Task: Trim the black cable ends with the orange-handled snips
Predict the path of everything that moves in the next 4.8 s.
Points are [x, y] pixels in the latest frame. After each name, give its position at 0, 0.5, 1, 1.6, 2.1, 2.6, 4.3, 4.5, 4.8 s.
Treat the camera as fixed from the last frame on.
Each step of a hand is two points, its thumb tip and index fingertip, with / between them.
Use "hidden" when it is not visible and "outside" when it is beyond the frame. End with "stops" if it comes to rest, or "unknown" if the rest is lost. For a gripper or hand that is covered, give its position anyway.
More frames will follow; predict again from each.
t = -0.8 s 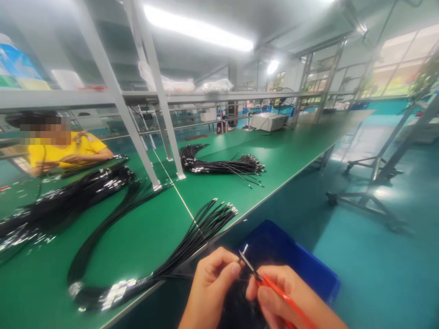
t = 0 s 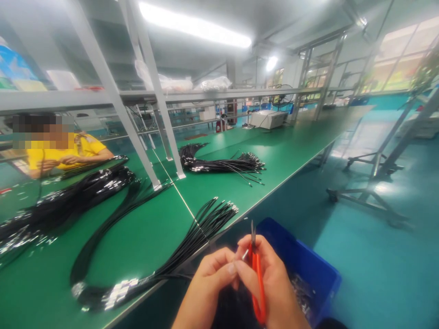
orange-handled snips: [257, 270] [269, 282] [261, 291] [264, 295] [287, 291] hidden hidden [270, 291] [270, 285]
black cable with stripped end: [239, 262] [231, 257] [233, 260] [232, 259] [246, 261] [248, 261] [239, 259] stops
left hand: [240, 261]/[237, 277] [233, 257]/[230, 273] [234, 257]/[232, 273] [233, 258]/[234, 273] [243, 262]/[247, 268] [243, 262]/[245, 274] [240, 261]/[236, 269] [240, 262]/[236, 271] [240, 264]/[235, 273]
right hand: [233, 258]/[241, 246] [260, 279]/[242, 273] [262, 284]/[245, 296] [251, 304]/[248, 304] [284, 299]/[263, 298] unknown

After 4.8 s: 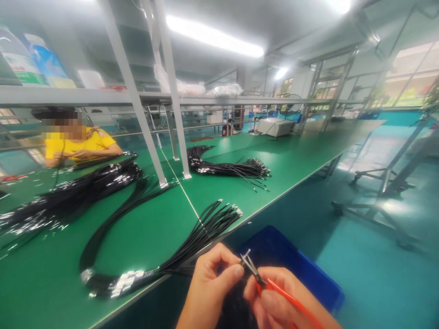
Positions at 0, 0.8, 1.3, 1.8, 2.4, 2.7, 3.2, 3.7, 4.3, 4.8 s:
orange-handled snips: [273, 289] [312, 266] [310, 267] [289, 275] [285, 271] [286, 271] [274, 270] [277, 266] [275, 259] [270, 257]
black cable with stripped end: [241, 261] [222, 277] hidden hidden hidden hidden hidden hidden hidden hidden
black cable with stripped end: hidden hidden [186, 243] [253, 258] [253, 263] [255, 267] [250, 260] [250, 255] [245, 252] [243, 254]
left hand: [243, 265]/[237, 274] [237, 268]/[242, 269] [185, 242]/[185, 246] [251, 262]/[249, 267] [255, 265]/[247, 275] [255, 271]/[247, 282] [253, 253]/[248, 265] [254, 251]/[248, 260] [245, 253]/[243, 256] [247, 257]/[241, 268]
right hand: [263, 290]/[247, 291] [296, 258]/[289, 248] [283, 244]/[281, 243] [266, 256]/[269, 246] [260, 252]/[267, 244] [261, 252]/[268, 250] [253, 253]/[256, 252] [257, 255]/[258, 248] [257, 247]/[256, 239] [246, 239]/[253, 235]

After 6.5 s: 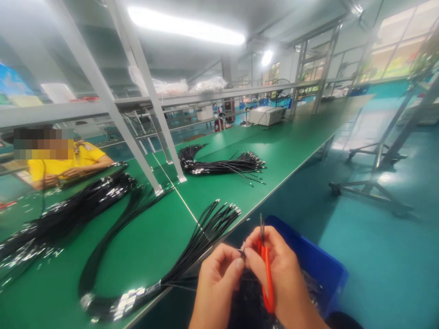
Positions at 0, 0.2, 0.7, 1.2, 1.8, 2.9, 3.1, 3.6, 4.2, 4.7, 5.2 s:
orange-handled snips: [265, 262] [264, 262] [266, 259] [263, 250] [253, 260] [255, 288] [254, 285] [256, 283] [260, 286] [262, 285] [269, 253]
black cable with stripped end: [242, 255] [238, 252] [241, 245] [237, 250] [236, 249] [229, 253] [234, 253] [237, 252] [239, 253] [242, 252] [251, 259]
left hand: [244, 256]/[241, 264] [241, 252]/[240, 254] [230, 254]/[240, 245] [243, 255]/[241, 262] [243, 252]/[241, 265] [232, 253]/[235, 258] [235, 256]/[238, 262] [238, 254]/[241, 263] [239, 255]/[243, 262] [241, 253]/[245, 259] [250, 263]/[254, 274]
right hand: [244, 243]/[249, 245] [241, 246]/[248, 245] [241, 239]/[249, 241] [243, 242]/[247, 235] [241, 247]/[241, 243] [228, 281]/[234, 294] [226, 268]/[231, 292] [229, 280]/[239, 288] [234, 281]/[243, 291] [238, 284]/[252, 293] [248, 242]/[256, 238]

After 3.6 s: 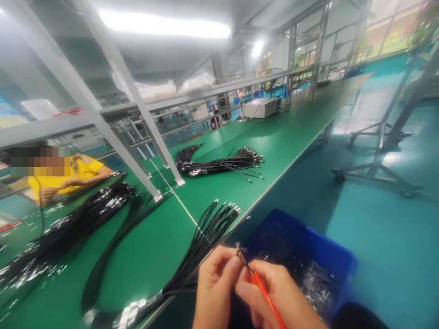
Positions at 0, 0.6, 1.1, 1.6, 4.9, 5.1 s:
orange-handled snips: [259, 284] [265, 287] [266, 286] [271, 253] [292, 271] [289, 261]
black cable with stripped end: [238, 253] [241, 254] [244, 252] [253, 259] [254, 258] [262, 261]
left hand: [240, 255]/[243, 264] [241, 257]/[246, 263] [243, 254]/[248, 260] [252, 264]/[258, 275] [251, 265]/[253, 276] [256, 263]/[263, 279]
right hand: [231, 284]/[242, 291] [237, 285]/[248, 293] [241, 288]/[257, 295] [248, 243]/[256, 237] [268, 271]/[272, 266] [259, 252]/[271, 245]

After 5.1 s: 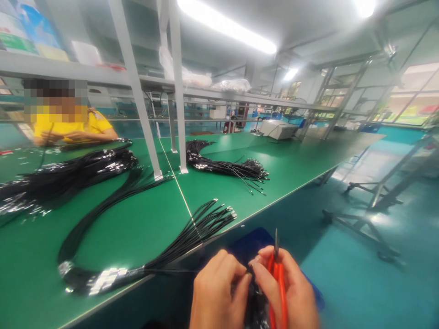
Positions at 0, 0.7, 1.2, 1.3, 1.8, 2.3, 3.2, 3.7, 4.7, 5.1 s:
orange-handled snips: [276, 277] [273, 300] [265, 299] [265, 296] [294, 283] [278, 278] [282, 287] [291, 269] [268, 280] [266, 282]
black cable with stripped end: [248, 269] [237, 262] [239, 265] [239, 265] [241, 266] [182, 284] hidden hidden hidden hidden
black cable with stripped end: hidden hidden hidden hidden hidden hidden [243, 260] [243, 270] [242, 272] [240, 266]
left hand: [241, 269]/[244, 286] [237, 268]/[232, 276] [237, 271]/[231, 279] [236, 271]/[231, 279] [238, 267]/[243, 279] [215, 288]/[211, 290] [240, 264]/[240, 269] [241, 274]/[235, 282] [245, 274]/[237, 278] [242, 256]/[238, 272]
right hand: [250, 259]/[261, 257] [273, 313]/[249, 312] [261, 301]/[243, 301] [259, 301]/[242, 301] [293, 279]/[274, 269] [253, 266]/[254, 266] [258, 264]/[261, 256] [267, 252]/[275, 249] [250, 265]/[250, 258] [245, 264]/[249, 258]

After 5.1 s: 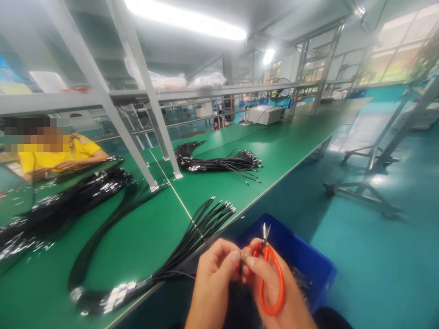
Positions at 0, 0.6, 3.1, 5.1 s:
orange-handled snips: [268, 266] [269, 263] [251, 286] [264, 283]
black cable with stripped end: [242, 257] [245, 252] [232, 254] [241, 250]
left hand: [243, 247]/[242, 262] [248, 250]/[241, 253] [230, 255]/[233, 259] [237, 253]/[243, 256]
right hand: [246, 253]/[250, 247] [249, 251]/[251, 244] [223, 280]/[232, 292] [243, 275]/[254, 284]

